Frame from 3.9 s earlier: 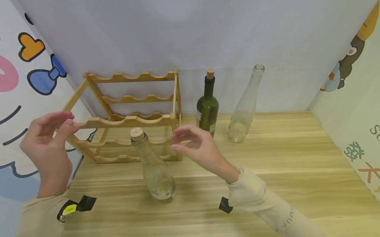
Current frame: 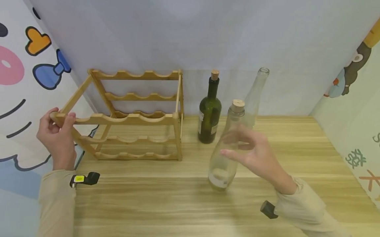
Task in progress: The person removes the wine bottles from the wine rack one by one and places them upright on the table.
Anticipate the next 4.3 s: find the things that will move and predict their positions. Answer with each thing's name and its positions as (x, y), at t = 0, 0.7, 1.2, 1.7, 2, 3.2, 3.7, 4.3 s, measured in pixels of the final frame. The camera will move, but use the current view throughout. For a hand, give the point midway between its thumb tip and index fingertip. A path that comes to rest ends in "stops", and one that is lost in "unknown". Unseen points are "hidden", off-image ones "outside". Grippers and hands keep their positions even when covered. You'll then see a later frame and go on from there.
clear glass bottle with cork: (227, 149) (243, 141) (256, 137) (264, 132) (270, 128) (284, 110) stops
right hand: (219, 142) (235, 134) (249, 128) (258, 123) (264, 119) (278, 100) (279, 98) (281, 102)

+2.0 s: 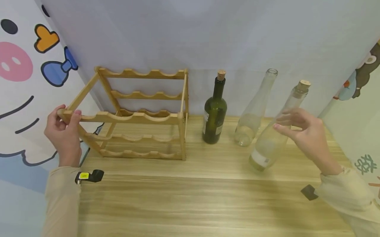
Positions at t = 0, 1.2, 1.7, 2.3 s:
clear glass bottle with cork: (276, 130) (291, 112) (292, 111) (294, 113)
right hand: (270, 121) (285, 101) (287, 99) (288, 104)

